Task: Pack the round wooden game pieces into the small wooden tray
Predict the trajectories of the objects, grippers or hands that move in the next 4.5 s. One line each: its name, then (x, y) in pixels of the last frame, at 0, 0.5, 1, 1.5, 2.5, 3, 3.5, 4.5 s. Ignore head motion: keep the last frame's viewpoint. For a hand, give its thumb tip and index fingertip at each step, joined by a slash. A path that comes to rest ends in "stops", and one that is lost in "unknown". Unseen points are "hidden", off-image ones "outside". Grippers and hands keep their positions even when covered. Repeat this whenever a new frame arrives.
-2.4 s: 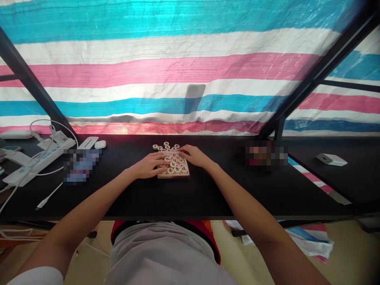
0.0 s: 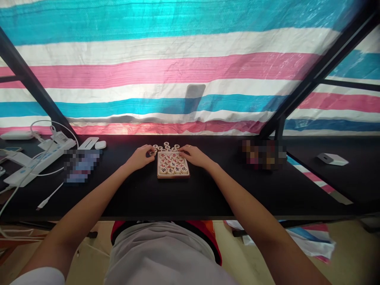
round wooden piece, black character: hidden hidden hidden (169, 163) (158, 158) (154, 157) (156, 152) (157, 152)
left hand: (155, 156)/(155, 155) (155, 158)/(158, 156) (158, 157)/(160, 156) (169, 174)/(175, 167) (155, 154)/(158, 154) (154, 158)/(156, 154) (154, 158)/(156, 156) (166, 175)/(168, 171)

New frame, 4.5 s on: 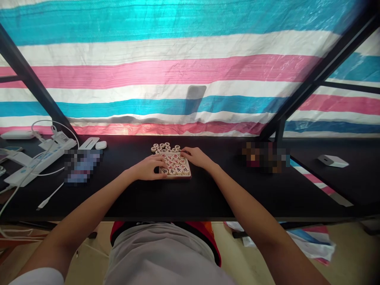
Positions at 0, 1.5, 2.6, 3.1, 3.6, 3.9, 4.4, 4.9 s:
round wooden piece, black character: (172, 171) (170, 169) (152, 157) (153, 154) hidden hidden hidden hidden
round wooden piece, black character: (179, 169) (179, 169) (179, 169) (179, 169) (179, 169) (176, 168) (174, 171) (168, 171)
left hand: (167, 176)/(168, 171) (173, 172)/(173, 168) (156, 161)/(154, 160) (154, 158)/(158, 154) (155, 156)/(157, 156) (173, 171)/(176, 166) (177, 176)/(178, 172) (175, 177)/(175, 171)

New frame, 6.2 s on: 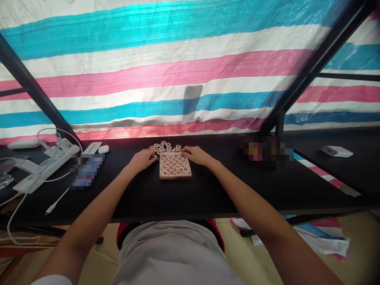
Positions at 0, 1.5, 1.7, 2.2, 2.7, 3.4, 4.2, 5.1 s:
round wooden piece, black character: (186, 169) (186, 169) (184, 167) (181, 167) (170, 162) (157, 157) (157, 154) hidden
left hand: (157, 158)/(153, 159) (182, 181)/(188, 173) (183, 181)/(187, 174) (182, 178)/(185, 172) (159, 159)/(163, 156) (157, 160)/(153, 159) (158, 159)/(157, 160) (164, 162)/(166, 160)
right hand: (182, 153)/(182, 155) (182, 154)/(182, 156) (183, 154)/(182, 156) (183, 154)/(182, 156) (183, 154)/(182, 156) (183, 154)/(182, 156) (182, 158)/(182, 156) (180, 161)/(183, 158)

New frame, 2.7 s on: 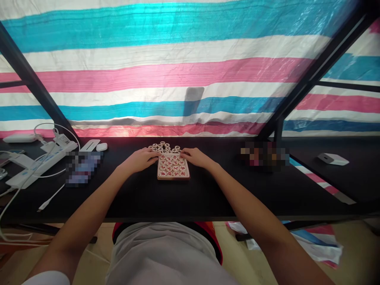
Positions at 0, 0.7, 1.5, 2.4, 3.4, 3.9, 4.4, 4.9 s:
round wooden piece, black character: (168, 162) (155, 157) (155, 154) hidden hidden hidden hidden hidden
round wooden piece, red character: hidden hidden hidden hidden hidden (181, 158) (182, 156) (192, 150)
left hand: (157, 159)/(161, 156) (155, 160)/(151, 158) (156, 159)/(155, 159) (162, 162)/(164, 160) stops
right hand: (181, 155)/(180, 157) (181, 155)/(181, 157) (181, 158)/(180, 157) (178, 161)/(182, 159) (180, 157)/(181, 159) (179, 156)/(181, 157) (178, 159)/(181, 160) (191, 150)/(190, 149)

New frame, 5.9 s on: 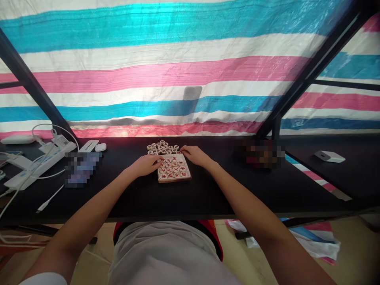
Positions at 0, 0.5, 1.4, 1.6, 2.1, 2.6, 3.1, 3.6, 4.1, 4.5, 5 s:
round wooden piece, red character: hidden (176, 158) (180, 152) (188, 151) (182, 152) hidden hidden hidden hidden hidden hidden
round wooden piece, red character: hidden hidden hidden hidden hidden (179, 161) (181, 160) (182, 158) (183, 152) (181, 151) hidden
right hand: (183, 152)/(179, 153) (177, 161)/(176, 159) (179, 154)/(180, 153) (186, 151)/(189, 152) (183, 151)/(183, 151) (179, 162)/(177, 159) (179, 164)/(178, 161) (179, 162)/(178, 159) (191, 155)/(192, 155) (184, 155)/(181, 153) (181, 152)/(178, 153)

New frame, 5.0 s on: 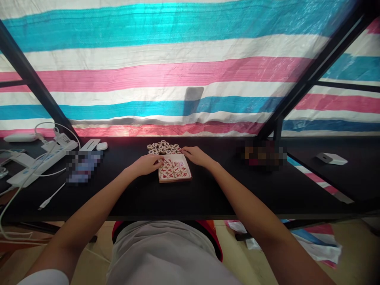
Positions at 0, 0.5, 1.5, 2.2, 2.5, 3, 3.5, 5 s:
round wooden piece, red character: hidden (176, 164) (178, 160) (184, 152) (180, 150) hidden hidden hidden
right hand: (182, 152)/(178, 153) (177, 164)/(176, 156) (178, 163)/(177, 160) (184, 155)/(180, 152) (182, 151)/(180, 150) (176, 164)/(173, 155) (177, 162)/(174, 156) (175, 164)/(171, 155)

